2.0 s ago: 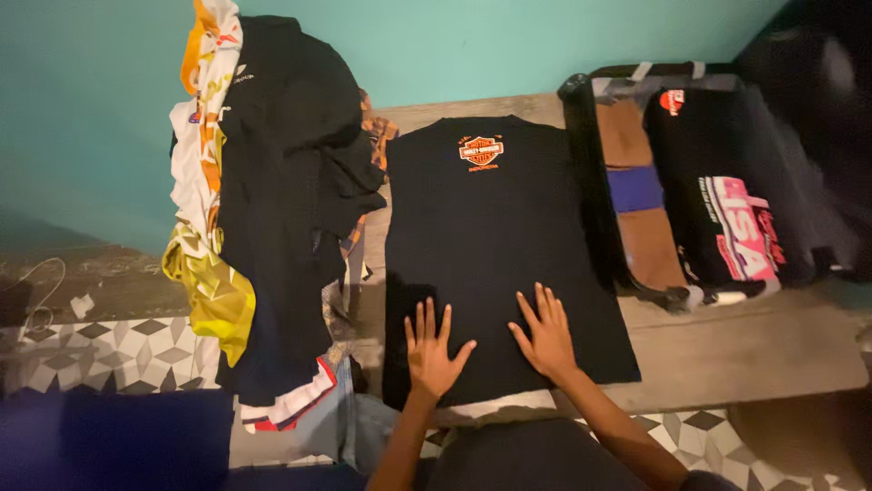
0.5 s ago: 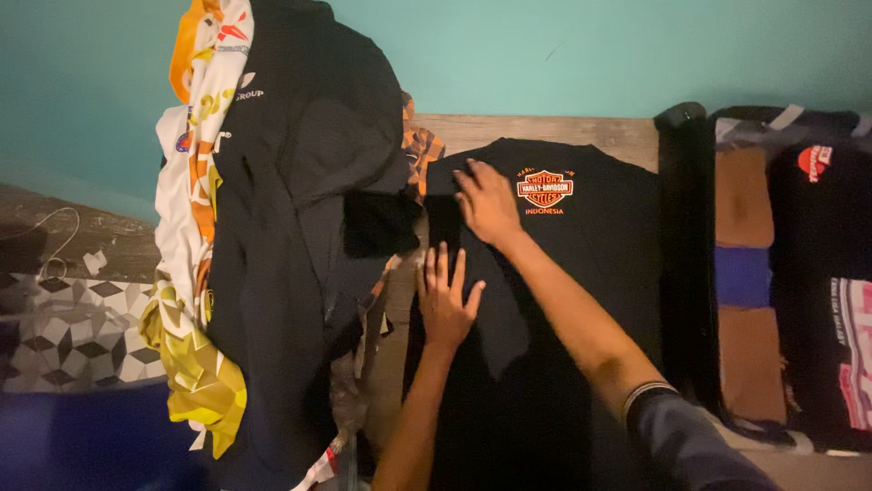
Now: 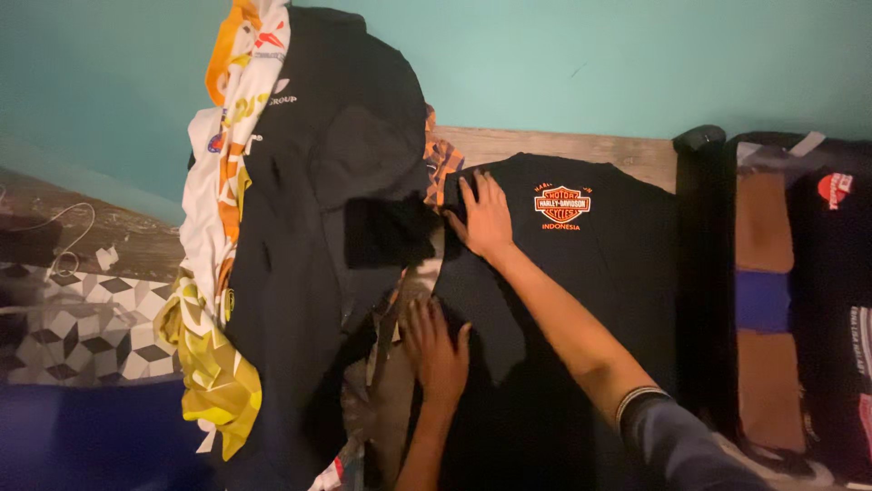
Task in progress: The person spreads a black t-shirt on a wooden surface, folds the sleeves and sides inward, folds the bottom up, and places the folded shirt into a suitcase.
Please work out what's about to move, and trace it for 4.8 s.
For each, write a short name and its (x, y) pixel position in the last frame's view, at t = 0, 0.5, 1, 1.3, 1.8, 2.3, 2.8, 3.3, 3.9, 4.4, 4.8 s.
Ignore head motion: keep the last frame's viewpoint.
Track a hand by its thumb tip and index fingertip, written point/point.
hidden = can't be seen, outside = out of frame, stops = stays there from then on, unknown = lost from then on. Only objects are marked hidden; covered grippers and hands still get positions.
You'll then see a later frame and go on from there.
black Harley-Davidson t-shirt: (556, 334) (561, 335) (572, 335) (577, 332) (577, 330) (576, 328) (577, 322) (578, 317) (580, 327) (583, 327) (591, 318)
left hand: (466, 323)/(432, 299) (441, 340)/(426, 322) (490, 348)/(485, 321) (541, 356)/(537, 328) (557, 361)/(556, 339) (553, 310)/(545, 271) (552, 308)/(544, 268) (550, 309)/(542, 271) (539, 370)/(518, 328) (499, 438)/(485, 413) (502, 435)/(495, 423)
right hand: (447, 212)/(463, 176) (449, 191)/(458, 188) (486, 175)/(490, 176) (527, 179)/(527, 184) (527, 180)/(542, 176) (529, 173)/(540, 167) (503, 148)/(511, 145) (488, 193)/(502, 156) (484, 206)/(503, 164) (502, 389)/(510, 349) (537, 421)/(536, 395)

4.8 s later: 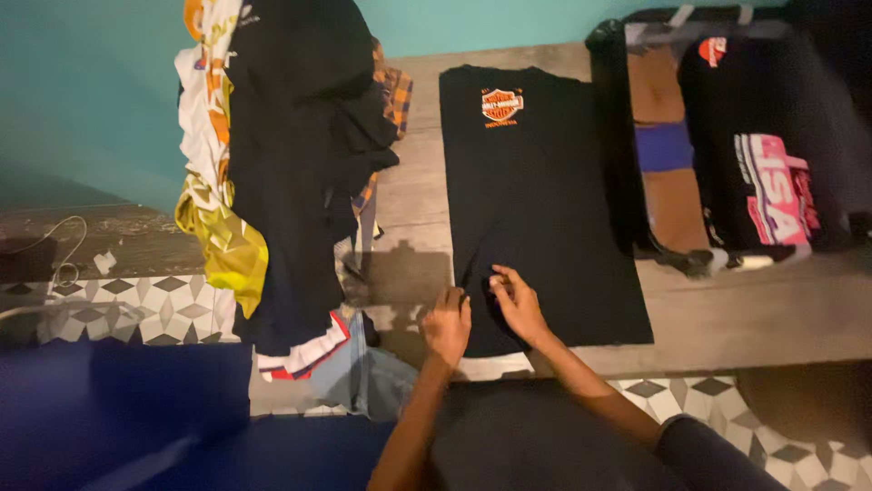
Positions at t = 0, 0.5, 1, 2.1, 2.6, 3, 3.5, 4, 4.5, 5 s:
black Harley-Davidson t-shirt: (534, 211) (534, 205) (535, 206) (532, 205) (523, 215) (523, 221) (510, 205) stops
left hand: (467, 298)/(461, 292) (483, 328)/(479, 312) (473, 354)/(476, 338) (503, 331)/(491, 296) (497, 256)/(483, 225) (501, 246)/(482, 216) (480, 236)/(461, 198) (483, 303)/(459, 268) (483, 338)/(449, 302) (503, 320)/(485, 285)
right hand: (494, 283)/(493, 270) (492, 299)/(499, 287) (496, 312)/(508, 286) (499, 295)/(498, 273) (476, 197)/(479, 171) (453, 146)/(455, 114) (432, 126)/(434, 95) (443, 213)/(442, 180) (488, 338)/(480, 313) (541, 317)/(548, 285)

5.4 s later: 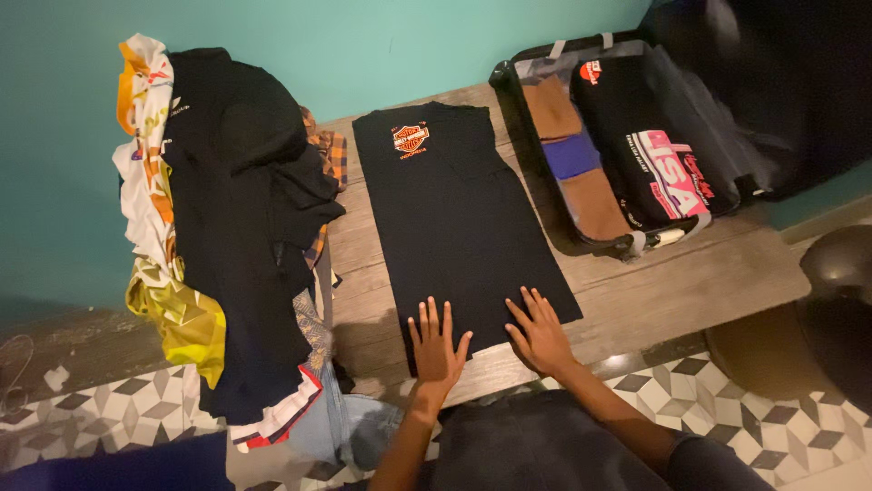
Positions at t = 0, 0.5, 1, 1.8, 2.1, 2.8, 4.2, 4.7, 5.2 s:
black Harley-Davidson t-shirt: (458, 221) (458, 221) (458, 221) (449, 223) (452, 224) (435, 223) (431, 232) stops
left hand: (469, 332)/(445, 303) (494, 261)/(477, 232) (495, 217)/(472, 191) (512, 208)/(509, 206) (526, 221)/(518, 210) (467, 229)/(458, 218) (454, 266)/(441, 256) (467, 306)/(462, 298) (468, 318)/(452, 304)
right hand: (508, 327)/(508, 298) (487, 238)/(485, 216) (474, 145)/(471, 128) (474, 136)/(470, 110) (478, 137)/(475, 116) (449, 117)/(449, 103) (500, 292)/(505, 284) (480, 346)/(480, 325) (501, 335)/(507, 320)

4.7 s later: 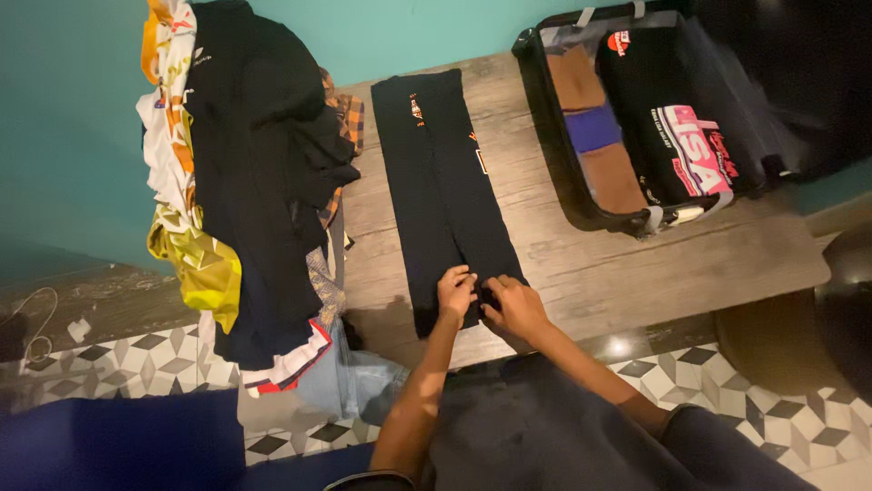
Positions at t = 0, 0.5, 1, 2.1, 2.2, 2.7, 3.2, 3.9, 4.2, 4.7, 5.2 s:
left hand: (475, 275)/(469, 268) (476, 286)/(460, 272) (465, 293)/(453, 274) (467, 287)/(456, 277) (464, 273)/(451, 265) (460, 230)/(448, 226) (448, 231)/(441, 230) (444, 214)/(435, 208) (442, 212)/(434, 206) (453, 216)/(440, 197) (454, 217)/(438, 195)
right hand: (486, 308)/(487, 288) (507, 299)/(513, 285) (513, 295)/(521, 296) (484, 274)/(477, 264) (476, 259)/(475, 251) (439, 181)/(449, 175) (422, 164)/(434, 162) (416, 109)/(425, 102) (408, 103)/(416, 104) (410, 112)/(415, 84) (418, 134)/(420, 106)

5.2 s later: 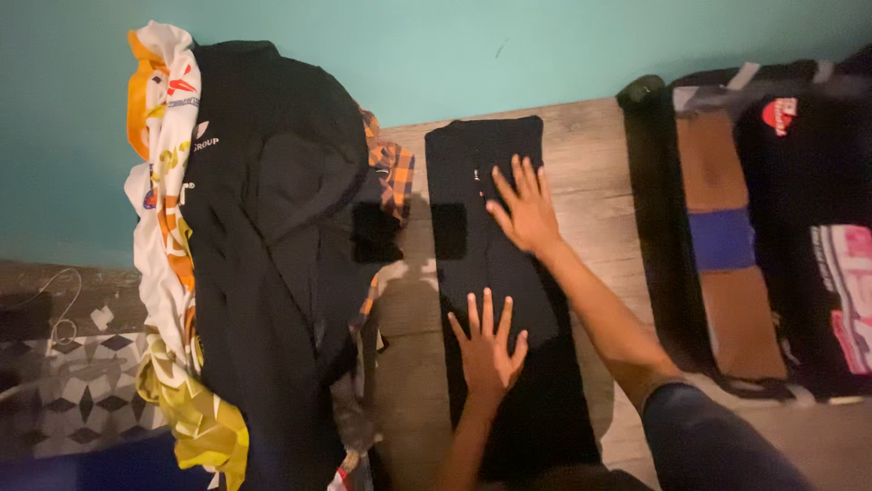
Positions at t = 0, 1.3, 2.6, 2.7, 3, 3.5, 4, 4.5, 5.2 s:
black Harley-Davidson t-shirt: (504, 289) (507, 298) (517, 313) (518, 308) (513, 290) (517, 302) (517, 316) (514, 354) (508, 286)
left hand: (524, 331)/(507, 297) (526, 450)/(519, 445) (488, 469)/(469, 447) (481, 456)/(457, 432) (472, 433)/(455, 408) (465, 441)/(475, 431) (460, 464)/(471, 452) outside (459, 346)/(447, 332)
right hand: (490, 206)/(497, 169) (581, 440)/(591, 425) (594, 483)/(595, 464) (597, 459)/(605, 444) (581, 413)/(592, 403) (603, 444)/(593, 432) (603, 465)/(593, 448) outside (575, 337)/(578, 325)

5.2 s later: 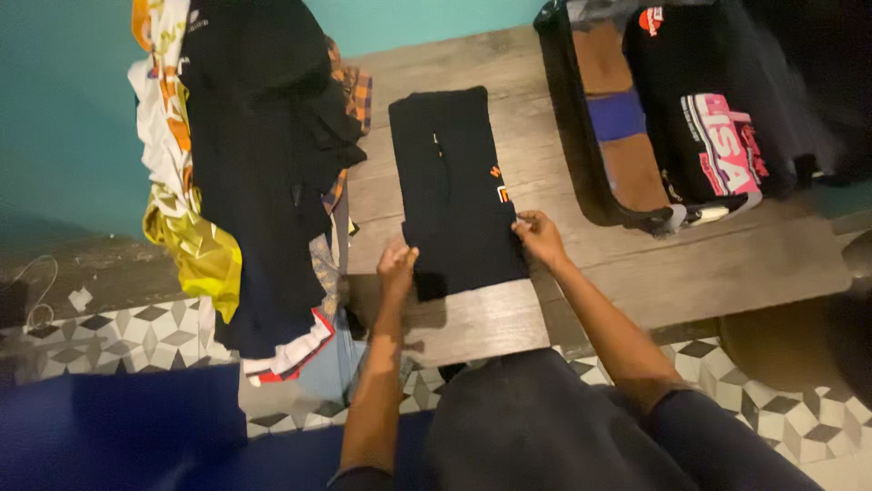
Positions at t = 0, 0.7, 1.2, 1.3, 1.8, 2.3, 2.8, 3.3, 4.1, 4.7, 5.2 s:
black Harley-Davidson t-shirt: (455, 194) (452, 194) (454, 192) (454, 192) (464, 223) (464, 225) (465, 233) (467, 238) (475, 244) (465, 234) (470, 229)
left hand: (417, 244)/(407, 236) (424, 295)/(410, 286) (422, 293)/(412, 289) (421, 297)/(412, 290) (431, 325)/(419, 323) (462, 287)/(446, 258) (451, 311)/(421, 283) (452, 352)/(432, 314) (433, 316)/(431, 313) (429, 249)/(421, 251) (466, 272)/(455, 246)
right hand: (512, 223)/(515, 217) (521, 268)/(528, 255) (523, 264)/(525, 267) (527, 266)/(529, 265) (537, 301)/(541, 293) (484, 281)/(493, 244) (517, 299)/(535, 263) (534, 340)/(533, 311) (550, 297)/(548, 290) (520, 228)/(520, 230) (471, 271)/(467, 243)

